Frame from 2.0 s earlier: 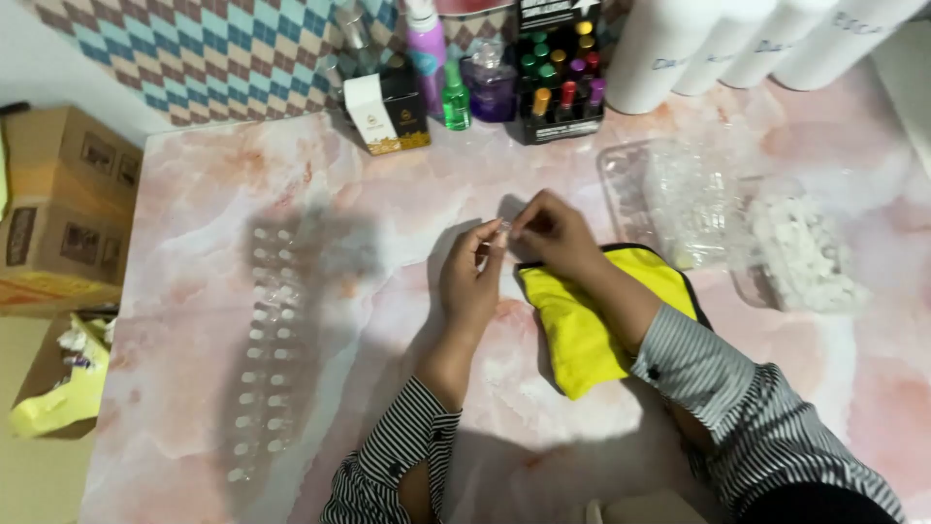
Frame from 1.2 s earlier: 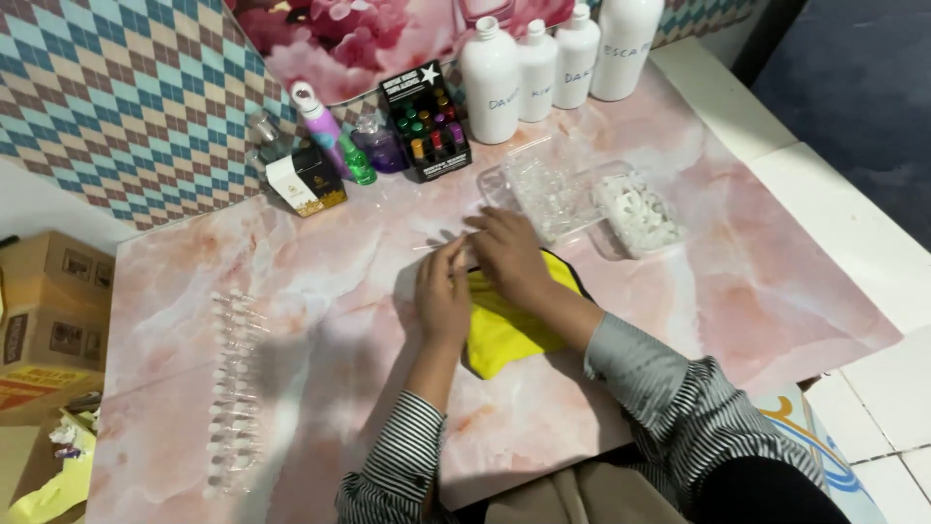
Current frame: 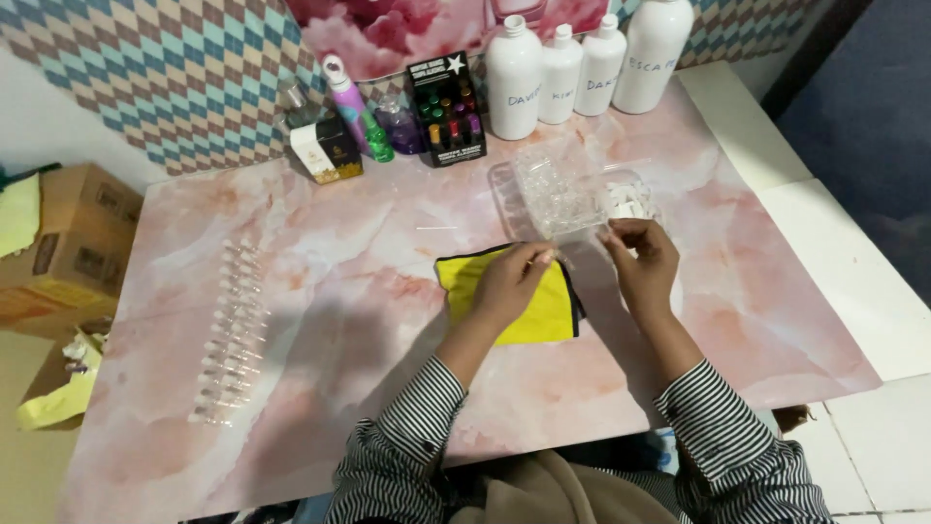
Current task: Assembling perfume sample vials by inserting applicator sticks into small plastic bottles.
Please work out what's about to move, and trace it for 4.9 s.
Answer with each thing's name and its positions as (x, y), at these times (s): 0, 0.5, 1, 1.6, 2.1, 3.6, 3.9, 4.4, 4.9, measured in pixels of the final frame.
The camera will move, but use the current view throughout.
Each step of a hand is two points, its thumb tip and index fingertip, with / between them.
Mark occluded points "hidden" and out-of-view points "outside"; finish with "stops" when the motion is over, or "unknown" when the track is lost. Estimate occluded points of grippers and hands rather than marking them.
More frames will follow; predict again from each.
small clear sample vial: (545, 258) (403, 260) (406, 259) (410, 260) (409, 259) (237, 424) (235, 426) (229, 414) (229, 414)
small white vial cap with applicator: (607, 230) (439, 230) (429, 241) (419, 248) (417, 252) (235, 422) (233, 423) (223, 415) (223, 415)
left hand: (548, 256)/(553, 244) (405, 260)/(401, 247) (405, 257)/(402, 248) (401, 255)/(398, 250) (397, 256)/(394, 247) (230, 429)/(205, 423) (225, 430)/(197, 422) (238, 438)/(223, 430) (441, 327)/(453, 298)
right hand: (600, 233)/(618, 231) (432, 224)/(442, 226) (422, 234)/(434, 236) (411, 237)/(416, 253) (405, 253)/(414, 239) (222, 438)/(212, 428) (220, 440)/(208, 425) (265, 448)/(264, 439) (451, 339)/(450, 329)

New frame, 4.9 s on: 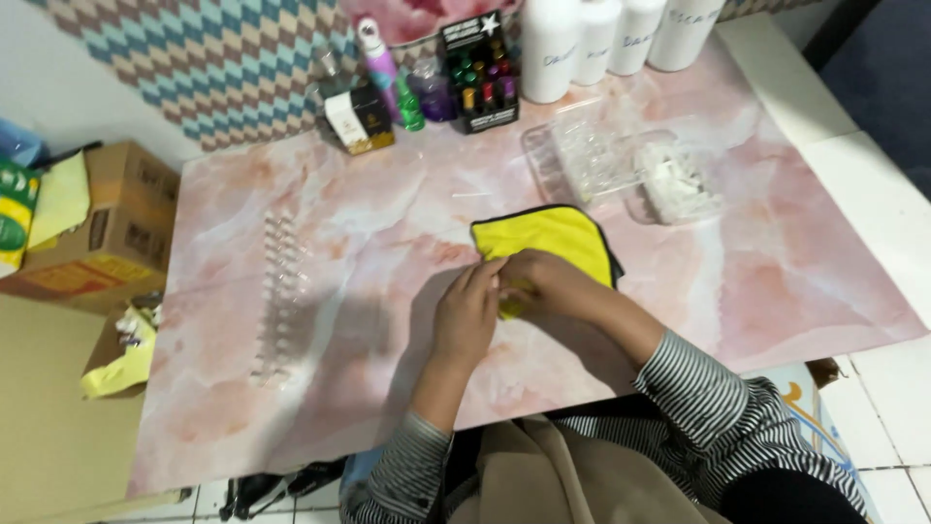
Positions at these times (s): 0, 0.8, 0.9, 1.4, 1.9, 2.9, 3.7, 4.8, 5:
white cotton swab stick: (468, 195) (468, 195) (468, 195) (468, 195) (468, 195) (461, 160) (449, 189) (459, 185) (464, 179)
small clear sample vial: hidden hidden hidden (608, 139) (495, 204) (432, 198) (437, 199) stops
left hand: (492, 286)/(505, 257) (602, 173)/(601, 156) (604, 172)/(604, 154) (602, 178)/(604, 150) (491, 214)/(492, 182) (441, 196)/(432, 188) (447, 200)/(431, 188) (448, 203)/(437, 191) (450, 205)/(438, 192)
right hand: (502, 298)/(500, 289) (608, 166)/(591, 149) (609, 163)/(595, 144) (607, 141)/(604, 130) (488, 203)/(491, 191) (452, 167)/(466, 139) (448, 183)/(449, 168) (454, 173)/(461, 163) (460, 162)/(467, 155)

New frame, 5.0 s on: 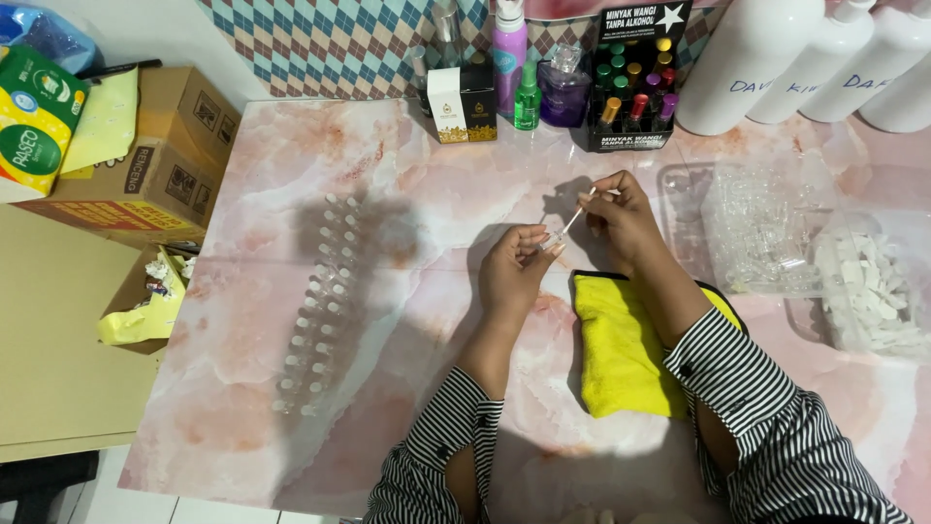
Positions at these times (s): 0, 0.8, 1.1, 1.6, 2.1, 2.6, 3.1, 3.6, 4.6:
white cotton swab stick: (577, 214) (561, 220) (562, 220) (577, 213) (565, 217) (559, 220) (572, 214) stops
left hand: (559, 252)/(547, 231) (557, 244)/(543, 230) (559, 247)/(546, 233) (561, 248)/(547, 231) (560, 245)/(547, 230) (534, 229)/(545, 229) (548, 236)/(546, 229) (558, 246)/(544, 229) (543, 231)/(546, 228)
right hand: (583, 196)/(594, 189) (558, 211)/(572, 204) (565, 208)/(581, 200) (579, 195)/(596, 190) (564, 207)/(585, 200) (560, 211)/(577, 206) (574, 199)/(589, 197) stops

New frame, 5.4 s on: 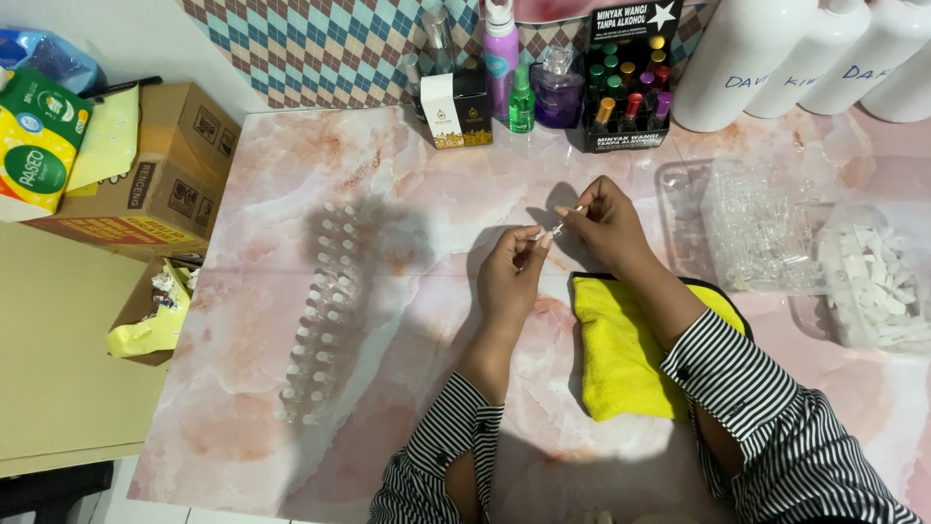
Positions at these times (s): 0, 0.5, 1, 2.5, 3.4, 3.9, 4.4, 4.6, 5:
left hand: (547, 241)/(539, 234) (541, 238)/(544, 235) (562, 254)/(543, 237) (558, 253)/(543, 235) (531, 234)/(542, 235) (528, 233)/(541, 235) (553, 246)/(536, 228) stops
right hand: (558, 212)/(577, 208) (567, 199)/(585, 200) (558, 209)/(574, 207) (559, 201)/(571, 205) (554, 212)/(569, 207) (555, 215)/(558, 197) (557, 214)/(563, 200) (567, 208)/(574, 196) (571, 200)/(586, 199)

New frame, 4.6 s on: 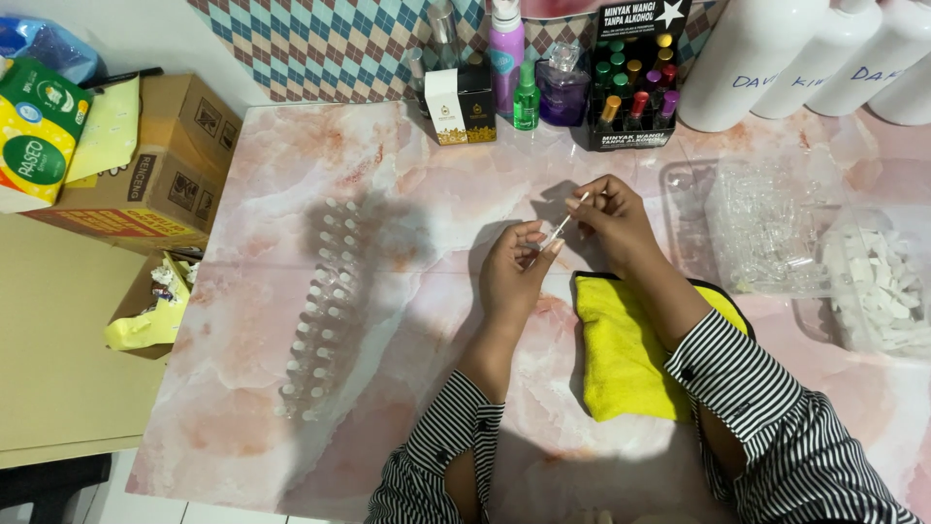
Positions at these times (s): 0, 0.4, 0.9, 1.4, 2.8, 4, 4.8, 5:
left hand: (559, 246)/(540, 227) (558, 246)/(541, 228) (560, 246)/(542, 229) (559, 247)/(543, 230) (563, 249)/(548, 234) (543, 235)/(548, 236) (561, 246)/(551, 235) (561, 249)/(550, 235)
right hand: (571, 206)/(578, 195) (575, 198)/(590, 197) (568, 205)/(584, 201) (560, 214)/(576, 210) (581, 199)/(597, 201) (582, 191)/(600, 199) (566, 205)/(584, 208) (564, 204)/(582, 207)

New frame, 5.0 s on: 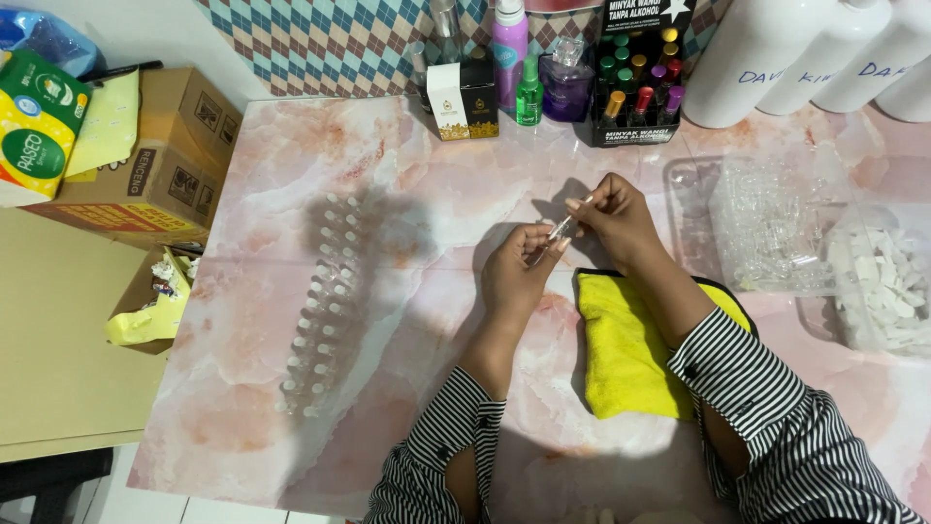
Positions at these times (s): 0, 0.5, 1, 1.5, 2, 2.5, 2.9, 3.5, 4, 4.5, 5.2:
right hand: (565, 200)/(584, 203) (569, 201)/(588, 203) (567, 204)/(584, 203) (565, 207)/(582, 205) (558, 214)/(580, 211) (571, 200)/(589, 198) (581, 191)/(601, 192) (575, 194)/(597, 196) (570, 195)/(590, 198) (565, 199)/(588, 199) (563, 205)/(583, 205)

